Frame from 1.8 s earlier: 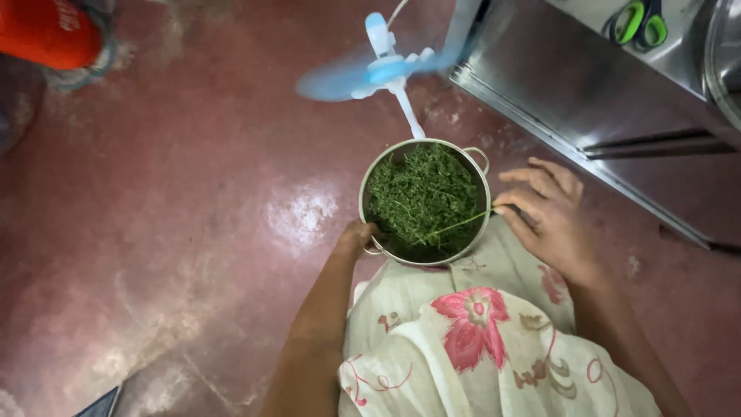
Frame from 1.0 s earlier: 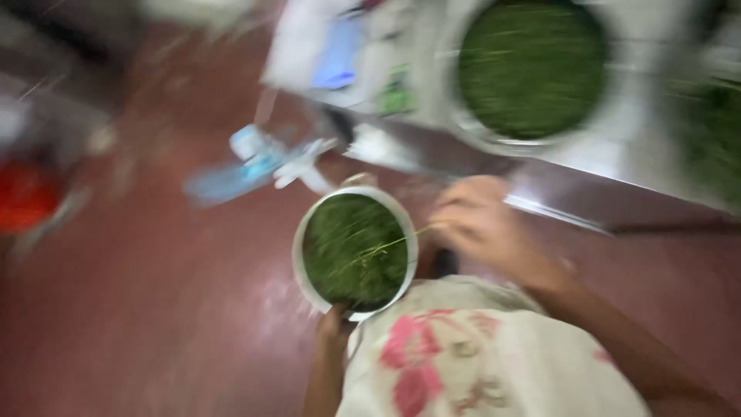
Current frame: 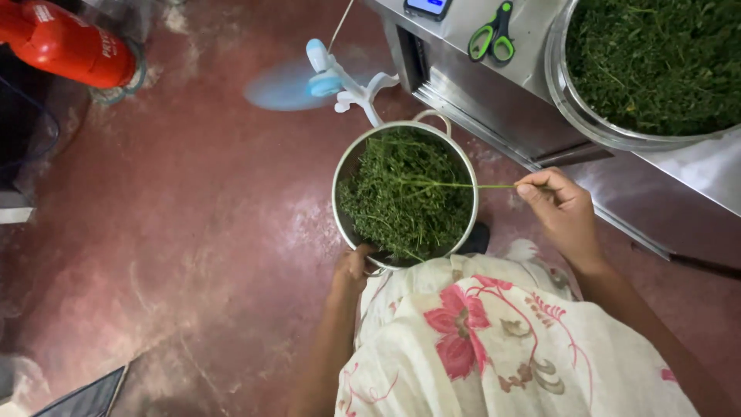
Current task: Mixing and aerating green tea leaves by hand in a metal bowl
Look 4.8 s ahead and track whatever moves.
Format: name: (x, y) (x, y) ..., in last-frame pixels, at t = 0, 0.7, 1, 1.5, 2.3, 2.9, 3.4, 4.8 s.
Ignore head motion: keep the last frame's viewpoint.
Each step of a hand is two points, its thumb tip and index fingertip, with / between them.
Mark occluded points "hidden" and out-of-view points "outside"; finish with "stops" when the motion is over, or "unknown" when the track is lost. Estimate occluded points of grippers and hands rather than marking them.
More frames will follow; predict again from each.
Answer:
metal colander with two handles: (405, 196) (415, 195) (414, 193) (401, 214) (396, 202) (381, 202) (379, 209) (376, 210)
heap of green leaves: (405, 195) (417, 194) (416, 190) (403, 211) (369, 206) (340, 199) (343, 206) (345, 207)
long green stem: (475, 185) (543, 209) hidden hidden hidden hidden hidden hidden
left hand: (372, 241)/(374, 248) (385, 244)/(381, 244) (384, 259)/(391, 246) (383, 267)/(381, 272) (362, 249)/(361, 254) (347, 238)/(349, 243) (344, 245)/(347, 251) (340, 247)/(341, 251)
right hand: (519, 188)/(519, 185) (620, 211)/(613, 214) outside outside (391, 225)/(372, 185) (368, 189)/(364, 172) (338, 221)/(349, 188) (344, 229)/(339, 221)

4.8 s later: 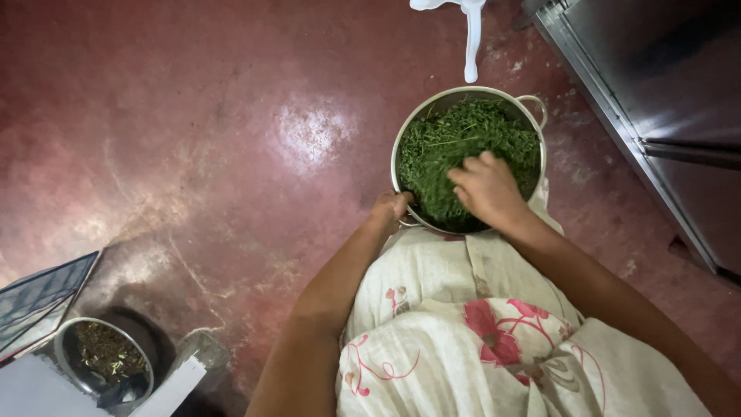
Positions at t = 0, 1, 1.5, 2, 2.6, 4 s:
right hand: (458, 189)/(454, 176) (475, 180)/(465, 149) (465, 191)/(454, 167) (471, 200)/(464, 159) (468, 196)/(462, 165) (493, 148)/(491, 121)

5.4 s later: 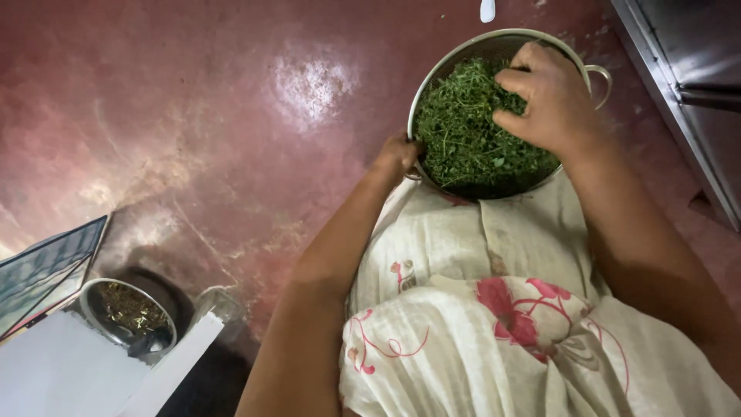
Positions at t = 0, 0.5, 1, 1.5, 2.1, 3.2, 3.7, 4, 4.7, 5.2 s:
metal colander with two handles: (498, 116) (507, 119) (497, 119) (488, 121) (488, 122) (474, 111) (483, 114) (477, 117) (462, 113) (458, 112)
heap of green leaves: (486, 126) (499, 128) (490, 128) (487, 127) (488, 124) (472, 117) (482, 116) (481, 117) (466, 110) (471, 111)
left hand: (421, 149)/(427, 142) (427, 148)/(434, 133) (425, 146)/(425, 137) (421, 150)/(418, 148) (424, 154)/(419, 151) (426, 161)/(419, 162) (410, 163)/(395, 127) (484, 164)/(520, 120) (440, 143)/(466, 120) (440, 141)/(465, 129)
right hand: (497, 110)/(497, 79) (505, 123)/(495, 69) (508, 127)/(490, 93) (483, 130)/(485, 75) (464, 146)/(472, 90) (535, 121)/(511, 132) (533, 132)/(526, 124) (529, 129)/(522, 119) (512, 125)/(511, 115) (500, 126)/(504, 108)

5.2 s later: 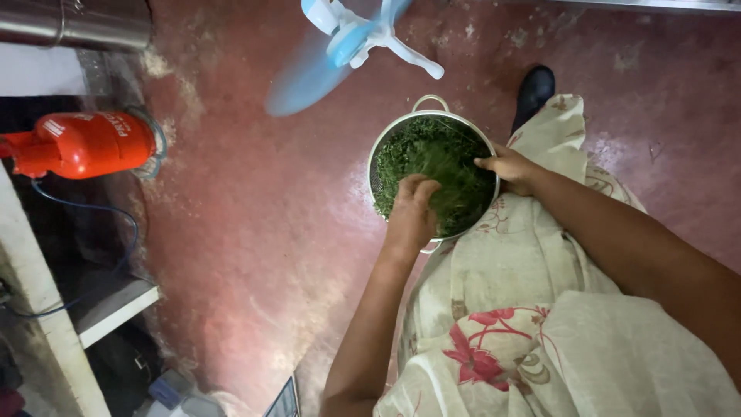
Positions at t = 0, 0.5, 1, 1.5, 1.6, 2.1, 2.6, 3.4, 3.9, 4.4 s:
heap of green leaves: (432, 175) (432, 171) (434, 166) (436, 171) (435, 167) (438, 172) (442, 179) stops
left hand: (427, 210)/(437, 190) (416, 202)/(422, 179) (408, 211)/(416, 200) (405, 215)/(413, 202) (405, 206)/(413, 189) (430, 195)/(393, 163) (410, 200)/(397, 190) (406, 184)/(393, 164) (425, 178)/(412, 169) (403, 185)/(398, 157)
right hand: (471, 162)/(469, 145) (481, 167)/(473, 146) (481, 163)/(473, 140) (478, 161)/(471, 141) (476, 166)/(465, 141) (484, 170)/(476, 139) (483, 175)/(474, 142) (490, 175)/(481, 144) stops

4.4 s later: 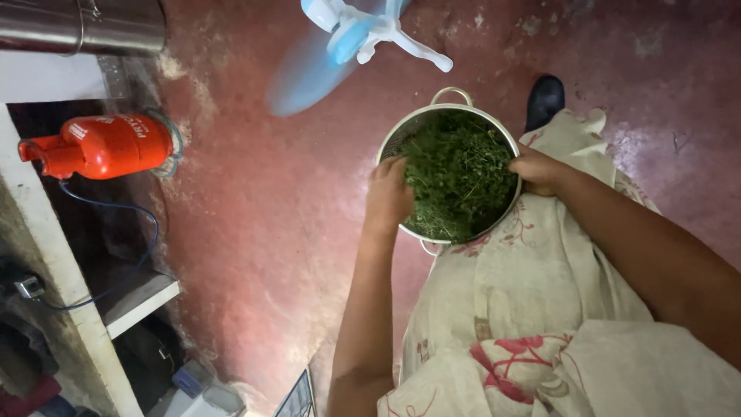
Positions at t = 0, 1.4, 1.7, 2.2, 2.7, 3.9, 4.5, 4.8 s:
left hand: (410, 184)/(405, 156) (436, 162)/(414, 138) (432, 175)/(419, 161) (406, 189)/(393, 169) (411, 188)/(399, 160) (446, 189)/(437, 158) (378, 172)/(379, 154) (395, 178)/(396, 155)

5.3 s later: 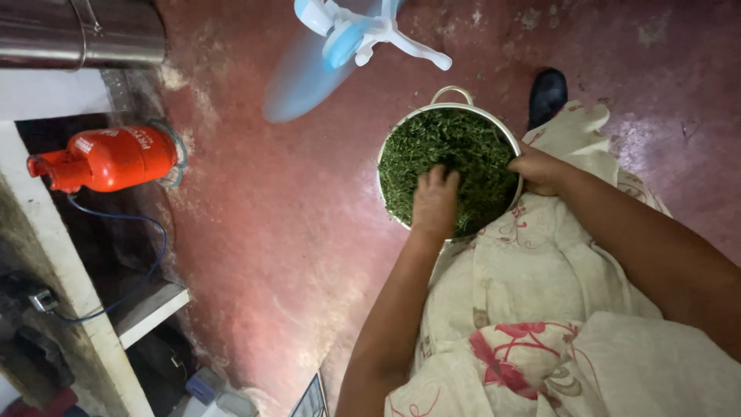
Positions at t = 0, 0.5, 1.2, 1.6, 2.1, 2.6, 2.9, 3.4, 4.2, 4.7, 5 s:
metal colander with two handles: (450, 171) (451, 165) (446, 174) (446, 168) (449, 169) (450, 164) (451, 168) (456, 168) (454, 149) (456, 145) (457, 158)
heap of green leaves: (447, 169) (447, 164) (443, 171) (443, 164) (451, 167) (449, 162) (448, 168) (449, 170) (444, 153) (449, 149) (448, 160)
left hand: (454, 204)/(457, 175) (446, 195)/(454, 177) (467, 207)/(456, 154) (452, 201)/(441, 156) (475, 211)/(466, 185) (468, 209)/(451, 186) (464, 204)/(453, 189) (455, 200)/(450, 187) (461, 209)/(457, 196) (450, 200)/(446, 186) (442, 222)/(437, 206)
right hand: (502, 176)/(484, 144) (502, 170)/(494, 136) (501, 175)/(485, 144) (504, 176)/(484, 147) (504, 179)/(484, 140) (506, 177)/(485, 144) (506, 176)/(484, 146) (507, 173)/(487, 149) (506, 166)/(490, 149) (506, 174)/(491, 156) (504, 158)/(495, 137)

